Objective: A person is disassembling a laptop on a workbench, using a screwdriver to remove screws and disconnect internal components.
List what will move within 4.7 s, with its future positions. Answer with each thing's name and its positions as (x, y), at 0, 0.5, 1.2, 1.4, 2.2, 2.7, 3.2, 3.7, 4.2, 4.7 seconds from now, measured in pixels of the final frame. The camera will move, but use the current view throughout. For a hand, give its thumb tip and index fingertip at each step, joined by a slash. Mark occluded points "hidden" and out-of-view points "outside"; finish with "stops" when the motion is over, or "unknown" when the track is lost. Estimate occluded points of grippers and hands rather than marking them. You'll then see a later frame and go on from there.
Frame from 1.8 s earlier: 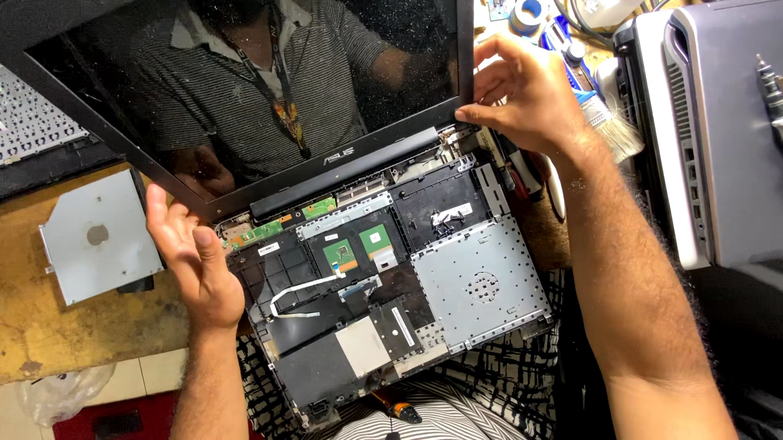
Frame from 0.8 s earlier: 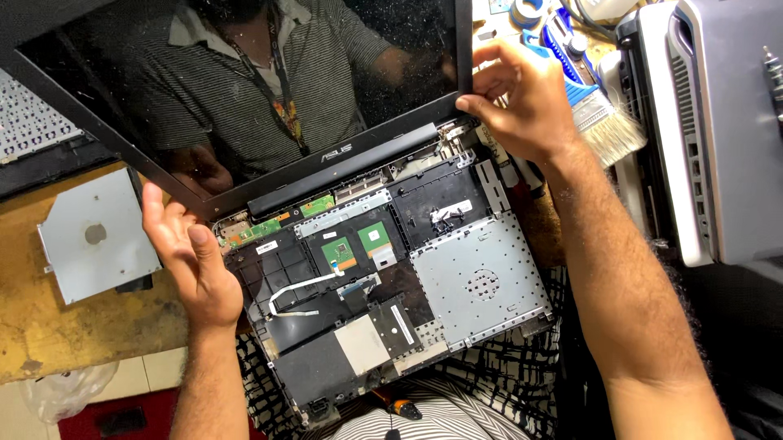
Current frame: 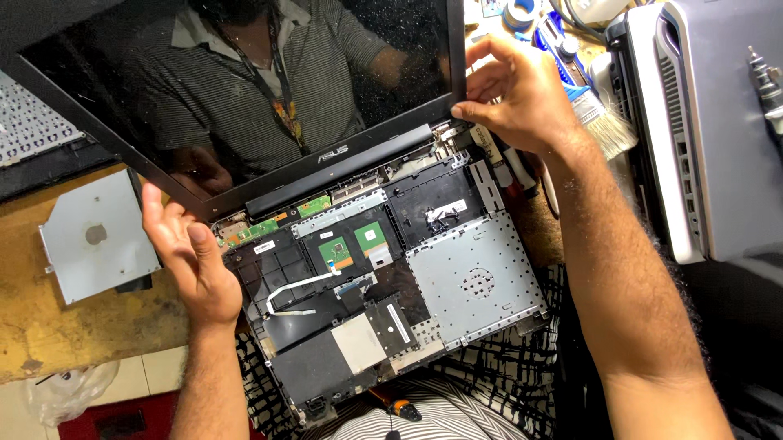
right hand: (451, 115)/(468, 72) (455, 108)/(464, 74) (447, 114)/(461, 77) (450, 118)/(463, 74) (453, 112)/(464, 75) (452, 108)/(462, 79) (454, 110)/(464, 79) (443, 113)/(464, 87) (451, 114)/(465, 84) (446, 110)/(461, 89)

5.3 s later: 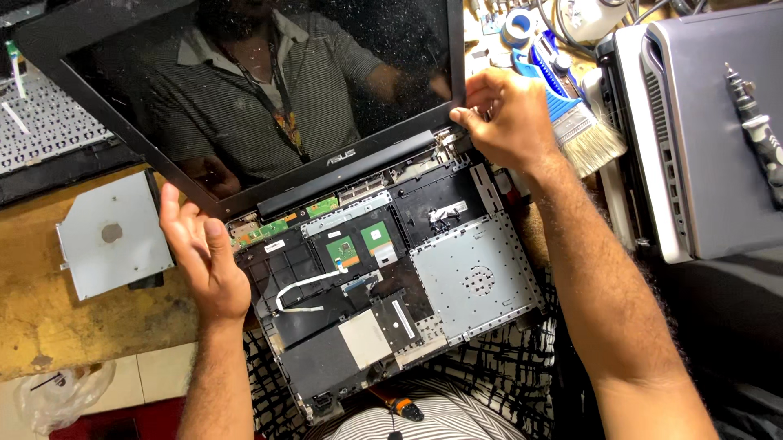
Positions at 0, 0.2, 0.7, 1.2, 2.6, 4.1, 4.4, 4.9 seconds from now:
open black ASUS laptop: (352, 194) (353, 194) (354, 192) (350, 192) (352, 192) (329, 198) (329, 198) (347, 190)
tiny screw: hidden hidden hidden hidden (433, 195) (327, 251) (294, 225) (224, 213)
left hand: (209, 225)/(170, 191) (211, 222)/(173, 188) (206, 231)/(174, 192) (208, 235)/(175, 193) (212, 229)/(177, 190) (328, 260)/(333, 255) (239, 253)/(250, 226) (211, 235)/(178, 197)
right hand: (453, 116)/(465, 97) (456, 115)/(467, 79) (407, 211)/(411, 209) (424, 207)/(424, 205) (436, 191)/(439, 198) (334, 248)/(338, 252) (289, 229)/(294, 229) (220, 211)/(237, 211)

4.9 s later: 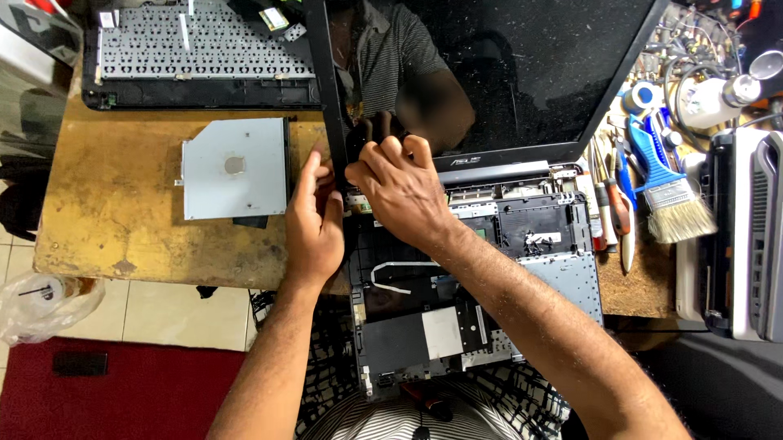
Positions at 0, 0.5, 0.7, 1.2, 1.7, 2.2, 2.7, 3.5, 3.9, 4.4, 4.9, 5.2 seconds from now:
tiny screw: (351, 180) (351, 181) (352, 181) (356, 180) (460, 192) (467, 211) (469, 216) (484, 223) (514, 209) (506, 230) (577, 218) (621, 210)
left hand: (329, 196)/(316, 153) (337, 185)/(328, 153) (345, 186)/(328, 155) (352, 179)/(334, 158) (344, 182)/(331, 154) (347, 180)/(333, 155) stops
right hand: (349, 177)/(362, 182) (351, 175)/(363, 181) (354, 179)/(364, 181) (358, 176)/(365, 180) (461, 190)/(469, 194) (462, 210)/(475, 211) (464, 216)/(476, 217) (477, 222)/(489, 221) (515, 208)/(519, 206) (519, 236)/(515, 236) (548, 225)/(544, 223) (621, 212)/(628, 207)

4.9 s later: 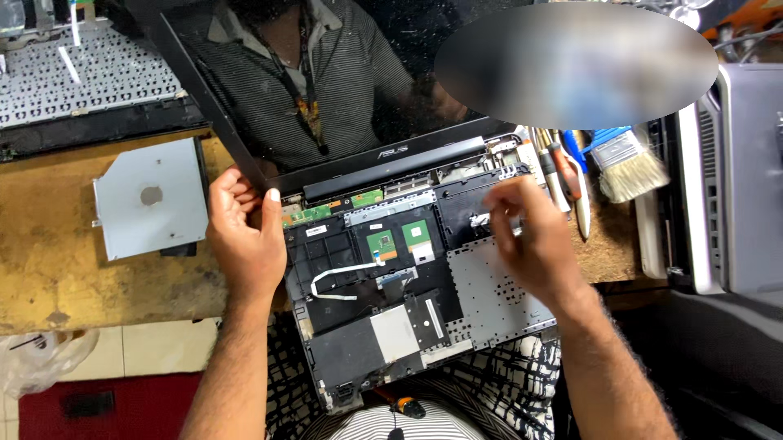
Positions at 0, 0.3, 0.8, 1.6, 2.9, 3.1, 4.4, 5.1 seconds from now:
tiny screw: (516, 191) (561, 175) (521, 140) (337, 199) (279, 185) (273, 185) (403, 197) (422, 217)
right hand: (489, 204)/(482, 203) (560, 178)/(567, 172) (523, 156)/(524, 140) (343, 204)/(335, 197) (285, 186)/(287, 180) (274, 183)/(283, 176) (405, 194)/(418, 198) (423, 212)/(433, 218)

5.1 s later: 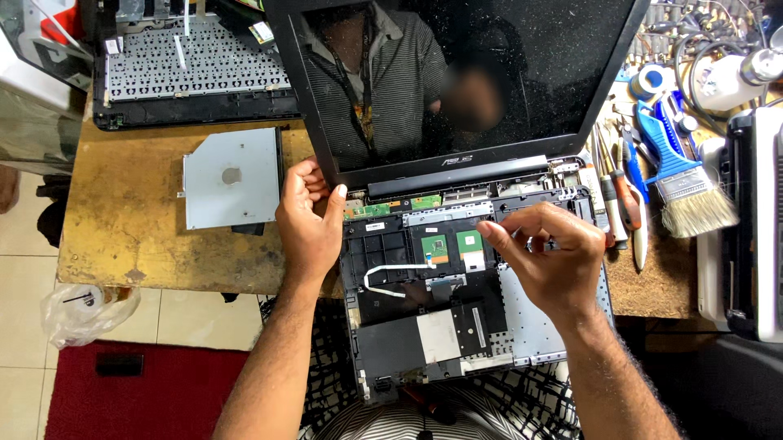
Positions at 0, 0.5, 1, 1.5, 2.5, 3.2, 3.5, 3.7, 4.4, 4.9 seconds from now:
tiny screw: (486, 225) (491, 227) (510, 232) (540, 243) (534, 246) (535, 252) (491, 269) (478, 265) (486, 265) (475, 287)
left hand: (339, 186)/(322, 162) (338, 180)/(322, 163) (338, 182)/(323, 165) (339, 181)/(322, 160) (331, 182)/(321, 158) (301, 181)/(296, 168) (440, 250)/(430, 225) (462, 264)/(455, 240) (468, 263)/(460, 249) (427, 251)/(460, 241)
right hand: (487, 220)/(497, 227) (491, 224)/(501, 233) (511, 230)/(523, 241) (541, 245)/(552, 252) (534, 248)/(547, 254) (537, 253)/(545, 256) (488, 272)/(492, 263) (485, 273)/(479, 266) (496, 274)/(485, 273) (474, 289)/(476, 283)

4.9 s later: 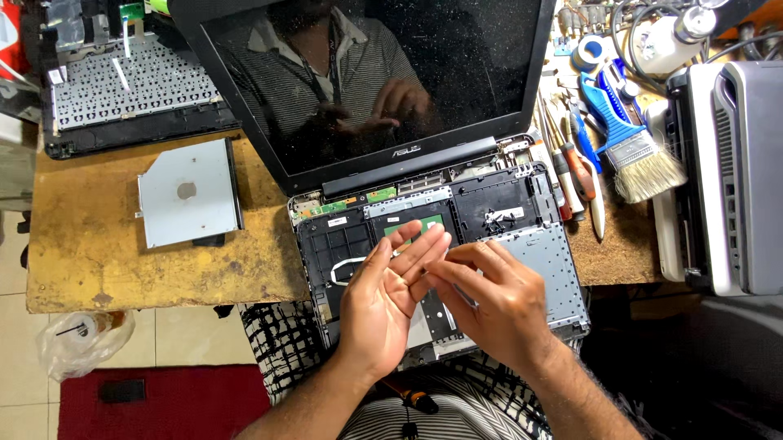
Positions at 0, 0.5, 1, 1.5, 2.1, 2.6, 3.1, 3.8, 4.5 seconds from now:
tiny screw: (431, 271) (433, 274) (443, 271) (450, 268) (442, 260) (429, 261) (418, 254) (325, 210) (293, 190)
left hand: (384, 242)/(418, 228) (425, 262)/(440, 248) (442, 278)/(449, 277) (445, 273)/(454, 271) (437, 264)/(451, 264) (425, 267)/(439, 261) (414, 260)/(430, 257) (281, 215)/(249, 183) (285, 198)/(267, 174)
right hand: (430, 273)/(431, 268) (434, 281)/(435, 267) (451, 275)/(451, 272) (470, 266)/(462, 268) (469, 258)/(452, 257) (444, 258)/(438, 256) (427, 261)/(426, 254) (321, 210)/(334, 214) (298, 187)/(311, 178)

